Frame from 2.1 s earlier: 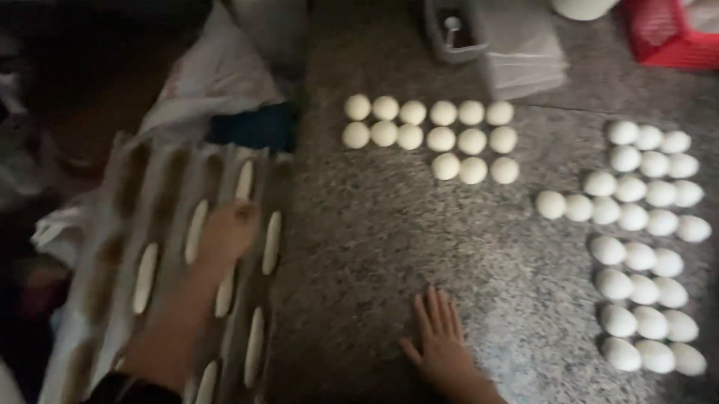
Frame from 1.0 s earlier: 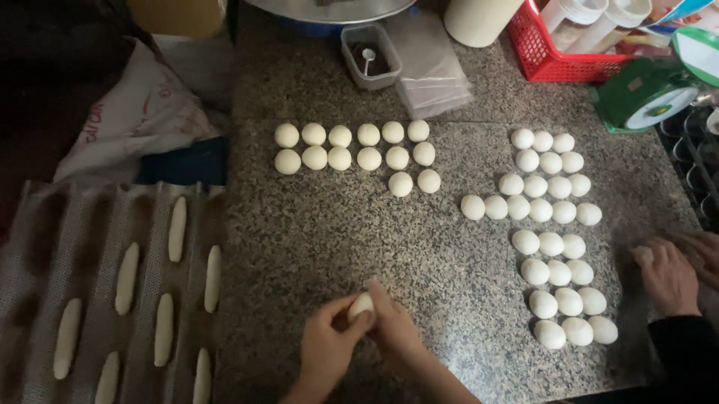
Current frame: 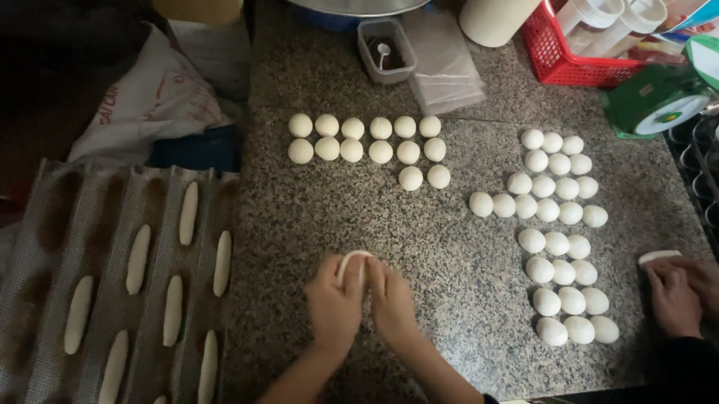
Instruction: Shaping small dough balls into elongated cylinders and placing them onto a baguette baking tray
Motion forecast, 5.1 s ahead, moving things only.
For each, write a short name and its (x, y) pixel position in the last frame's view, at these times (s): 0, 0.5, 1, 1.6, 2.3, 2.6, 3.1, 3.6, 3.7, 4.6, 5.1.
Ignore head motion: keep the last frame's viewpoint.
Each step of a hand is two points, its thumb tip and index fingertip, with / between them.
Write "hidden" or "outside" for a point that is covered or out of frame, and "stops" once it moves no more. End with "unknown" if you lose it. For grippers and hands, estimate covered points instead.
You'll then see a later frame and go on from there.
white dough piece: (355, 263) (382, 297) (379, 312) (367, 270) (366, 260) (369, 258) (368, 263) (368, 265) (368, 267) (375, 279) (371, 277)
left hand: (356, 260)/(355, 267) (359, 267)/(356, 289) (355, 295)/(365, 300) (348, 308)/(355, 309) (375, 288)/(371, 267) (378, 287)/(372, 261) (370, 294)/(369, 270) (368, 296)/(373, 268) (370, 298)/(373, 273) (364, 301)/(367, 270) (368, 314)/(370, 285)
right hand: (371, 262)/(353, 279) (408, 257)/(400, 285) (405, 283)/(366, 312) (373, 285)/(358, 277) (381, 296)/(377, 263) (390, 288)/(379, 266) (381, 299)/(374, 269) (383, 301)/(374, 272) (380, 306)/(373, 278) (389, 288)/(374, 272) (377, 315)/(373, 285)

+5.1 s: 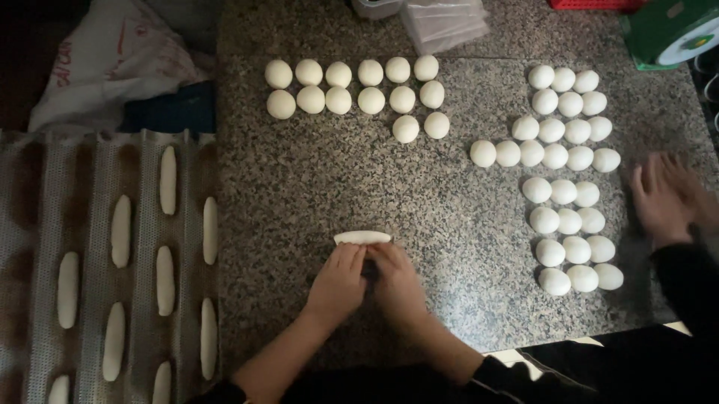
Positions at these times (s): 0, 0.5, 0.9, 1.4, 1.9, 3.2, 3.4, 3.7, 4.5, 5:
white dough piece: (363, 238) (364, 245) (364, 249) (366, 256) hidden hidden hidden (361, 294) (288, 309) (69, 207)
left hand: (361, 275)/(362, 246) (368, 285)/(368, 255) (363, 283)/(365, 256) (365, 274)/(364, 272) (369, 275)/(351, 234) (372, 236)/(361, 195) (380, 235)/(363, 190) (341, 320)/(338, 278) (283, 322)/(294, 316) (49, 224)/(69, 214)
right hand: (370, 276)/(365, 246) (374, 282)/(370, 254) (372, 285)/(371, 256) (373, 270)/(370, 270) (360, 271)/(363, 237) (354, 235)/(353, 198) (361, 225)/(364, 193) (381, 316)/(383, 273) (313, 301)/(307, 267) (283, 312)/(293, 246)

